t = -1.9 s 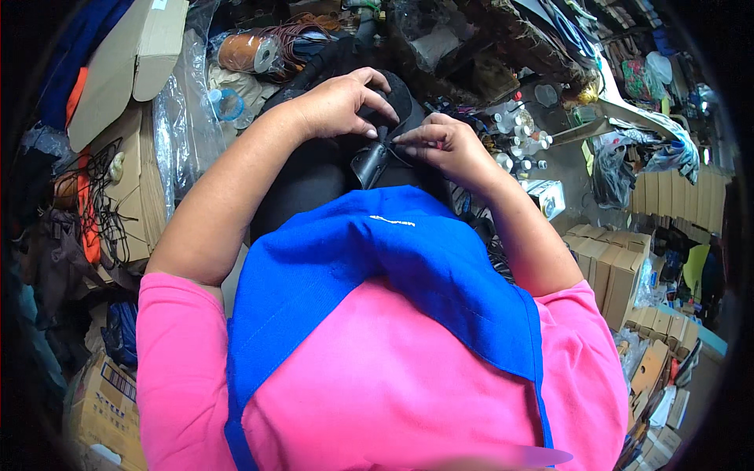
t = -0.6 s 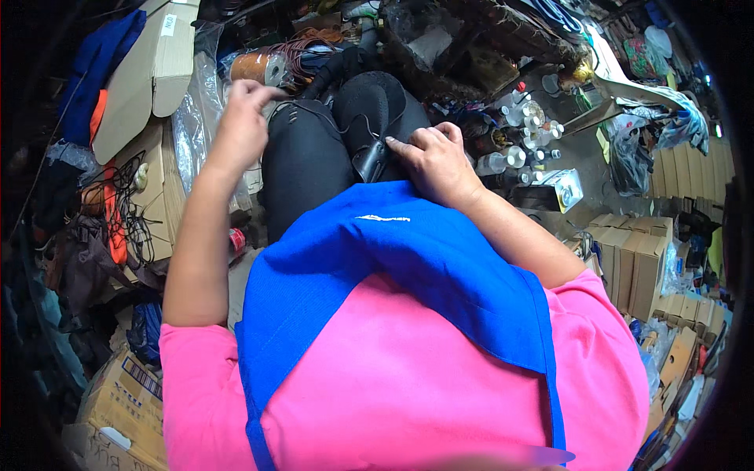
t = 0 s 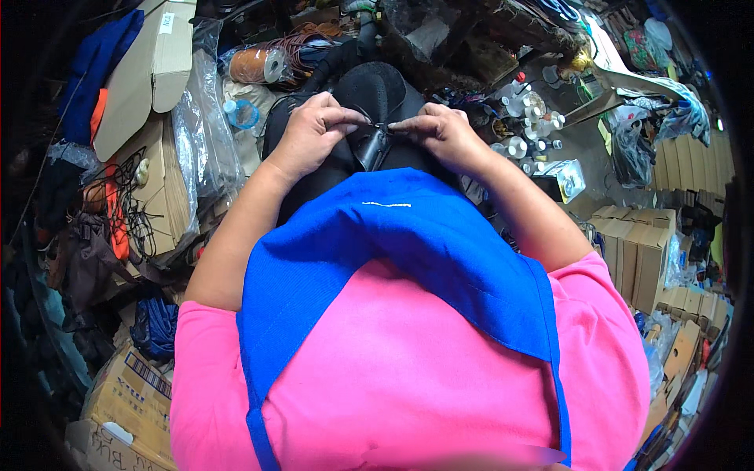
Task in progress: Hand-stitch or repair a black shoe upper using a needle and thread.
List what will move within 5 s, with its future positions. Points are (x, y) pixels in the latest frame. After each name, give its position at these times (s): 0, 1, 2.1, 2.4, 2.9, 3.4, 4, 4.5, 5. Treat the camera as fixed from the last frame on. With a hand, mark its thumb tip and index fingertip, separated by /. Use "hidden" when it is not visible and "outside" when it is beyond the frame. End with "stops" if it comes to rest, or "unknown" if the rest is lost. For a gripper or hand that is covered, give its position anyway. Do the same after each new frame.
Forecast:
metal sewing needle: (384, 126) (384, 127) (363, 124) (368, 126) (366, 125) (363, 125) hidden hidden hidden
metal sewing needle: (371, 125) (371, 127) (398, 126) (407, 127) (396, 128) (398, 124) hidden hidden hidden
black thread: (365, 127) (372, 120) (395, 134) (402, 135) (397, 135) (395, 133) (346, 127) (347, 135) (337, 127)
left hand: (348, 131)/(361, 120) (358, 129)/(366, 123) (350, 130)/(348, 123) (359, 126)/(363, 118) (358, 127)/(358, 120) (346, 125)/(350, 120) (213, 150)/(213, 145) (247, 106)/(249, 122) (27, 211)/(22, 206)
right hand: (415, 140)/(394, 130) (407, 134)/(390, 127) (408, 134)/(414, 130) (423, 141)/(428, 138) (418, 127)/(418, 119) (419, 121)/(421, 115) (477, 133)/(475, 122) (475, 71)/(462, 89) (591, 204)/(595, 202)

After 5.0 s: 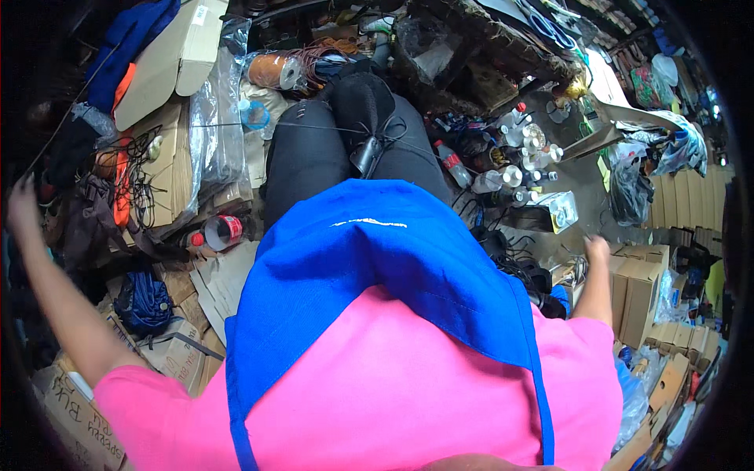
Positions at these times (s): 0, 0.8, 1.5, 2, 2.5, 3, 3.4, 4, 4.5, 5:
black thread: (336, 128) (346, 132) (396, 137) (390, 135) (385, 132) (379, 129) (345, 116) (354, 118) (391, 146) (391, 146)
left hand: (42, 154)/(38, 149) (189, 132)/(186, 140) (372, 137)/(375, 128) (372, 142)/(385, 135) (369, 125)/(386, 113) (342, 137)/(347, 105) (285, 95)/(279, 116) (259, 82)/(265, 102) (373, 177)/(356, 138) (374, 175)/(364, 156)
right hand: (582, 237)/(586, 236) (481, 163)/(486, 155) (404, 138)/(403, 130) (404, 149)/(392, 141) (394, 139)/(392, 138) (400, 138)/(408, 131) (488, 82)/(466, 76) (444, 164)/(445, 163) (403, 123)/(408, 86) (387, 126)/(409, 111)

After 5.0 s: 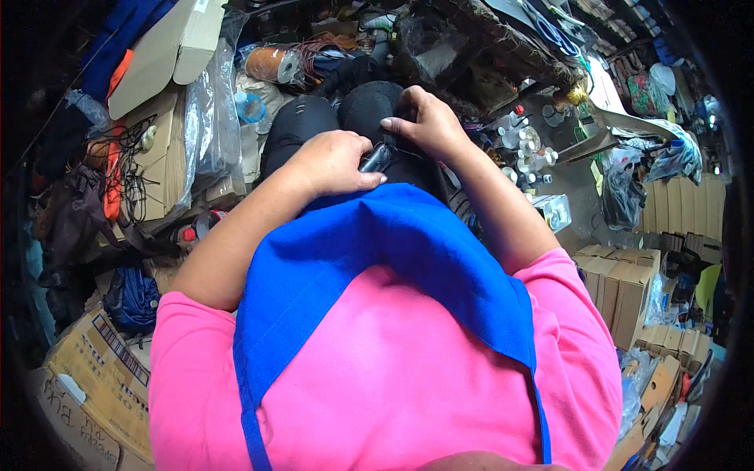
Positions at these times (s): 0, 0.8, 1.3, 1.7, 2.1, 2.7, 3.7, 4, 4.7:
metal sewing needle: hidden (414, 146) (402, 142) (398, 142) (403, 142) (389, 141) (380, 135) stops
black thread: (408, 153) (410, 122) (402, 123) (398, 122) (393, 147) (335, 159) (338, 156) (354, 155) (375, 133)
left hand: (373, 174)/(362, 154) (384, 132)/(393, 118) (370, 137)/(392, 118) (371, 138)/(394, 118) (373, 138)/(395, 119) (309, 189)/(327, 159) (326, 131)/(320, 123) (347, 143)/(343, 147) (335, 137)/(351, 127)
right hand: (387, 124)/(408, 110) (430, 167)/(430, 158) (422, 153)/(413, 142) (416, 151)/(406, 140) (417, 151)/(403, 141) (407, 154)/(397, 141) (404, 161)/(387, 144) (407, 160)/(391, 144) (414, 155)/(392, 144)

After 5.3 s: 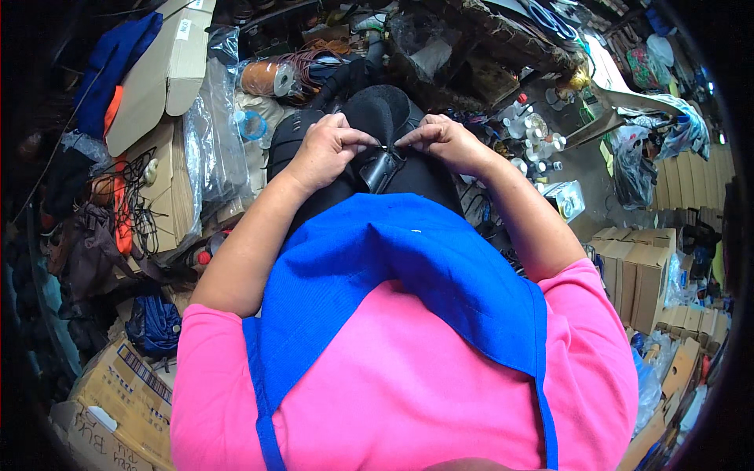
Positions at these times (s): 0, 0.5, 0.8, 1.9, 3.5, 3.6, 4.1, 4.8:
metal sewing needle: (379, 146) (385, 146) (397, 148) (414, 142) hidden hidden hidden (405, 135)
metal sewing needle: (392, 147) (393, 147) (376, 147) hidden hidden hidden hidden hidden
black thread: (394, 157) (396, 158) (389, 153) (393, 151) (351, 142) (354, 138) (350, 141) (404, 148)
left hand: (357, 150)/(372, 142) (366, 148)/(379, 143) (364, 152)/(370, 140) (368, 145)/(372, 137) (39, 213)/(31, 210) (101, 170)/(94, 153) (255, 145)/(245, 158) (379, 140)/(378, 122)
right hand: (419, 149)/(399, 144) (414, 154)/(396, 145) (403, 156)/(396, 141) (443, 116)/(448, 108) (592, 217)/(595, 212) (555, 196)/(557, 183) (448, 150)/(455, 141) (419, 139)/(416, 130)

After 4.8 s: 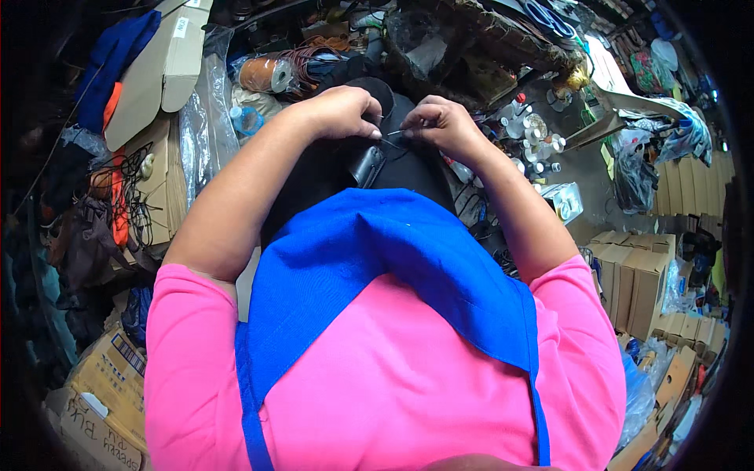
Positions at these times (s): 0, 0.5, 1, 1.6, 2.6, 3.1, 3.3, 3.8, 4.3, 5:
black leather shoe upper: (371, 134) (371, 139) (370, 133) (368, 136) (358, 132) (358, 132) (358, 132) (359, 124) (373, 129) (389, 140)
metal sewing needle: (396, 132) (384, 140) hidden hidden hidden hidden hidden hidden hidden (412, 165)
black thread: (395, 145) (387, 148) hidden hidden (347, 133) (352, 143) (358, 142) (280, 167) (280, 167) (397, 155)
left hand: (369, 137)/(369, 118) (373, 138)/(376, 130) (364, 146)/(381, 136) (363, 126)/(371, 90) (249, 82)/(253, 109) (249, 97)/(243, 124) (241, 104)/(246, 129) (380, 188)/(357, 148) (375, 181)/(369, 159) (397, 135)/(398, 113)
right hand: (409, 136)/(407, 127) (397, 142)/(394, 134) (395, 149)/(390, 145) (383, 143)/(386, 132) (450, 78)/(436, 95) (479, 109)/(481, 140) (481, 126)/(471, 146) (379, 124)/(388, 87) (386, 122)/(404, 123) (415, 174)/(438, 175)

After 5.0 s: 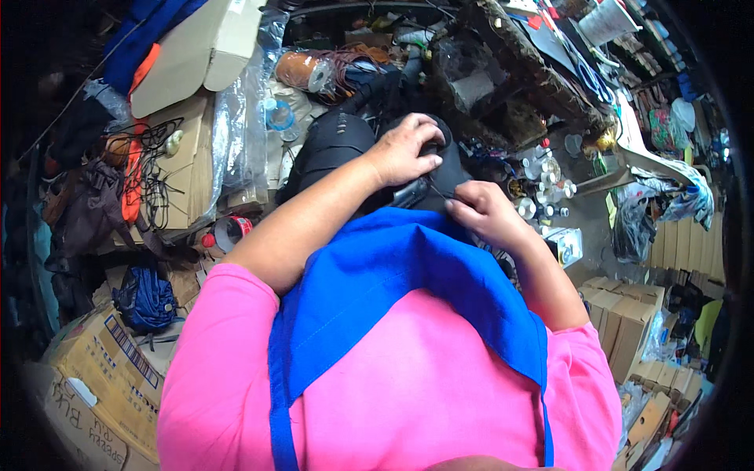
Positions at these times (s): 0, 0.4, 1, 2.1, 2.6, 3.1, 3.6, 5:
black leather shoe upper: (426, 168) (419, 164) (417, 166) (413, 160) (409, 161) (413, 160) stops
metal sewing needle: (448, 198) (441, 166) (433, 173) (424, 170) (418, 166) (425, 169) (425, 170) (412, 164)
metal sewing needle: hidden hidden hidden hidden (390, 165) (410, 162) (414, 166) (440, 173)
black thread: (436, 186) (436, 184) (430, 188) (367, 175) (379, 143) (403, 149) (411, 156) (421, 153)
left hand: (435, 165)/(440, 144) (413, 159)/(437, 149) (410, 165)/(434, 148) (349, 163)/(363, 139) (364, 165)/(383, 155) (391, 161)/(403, 155) (396, 164)/(407, 160) (398, 165)/(396, 159)
right hand: (450, 208)/(470, 212) (459, 182)/(454, 171) (445, 187)/(442, 175) (442, 186)/(437, 172) (443, 197)/(429, 176) (456, 184)/(433, 169) (451, 181)/(433, 169) (448, 183)/(451, 179)

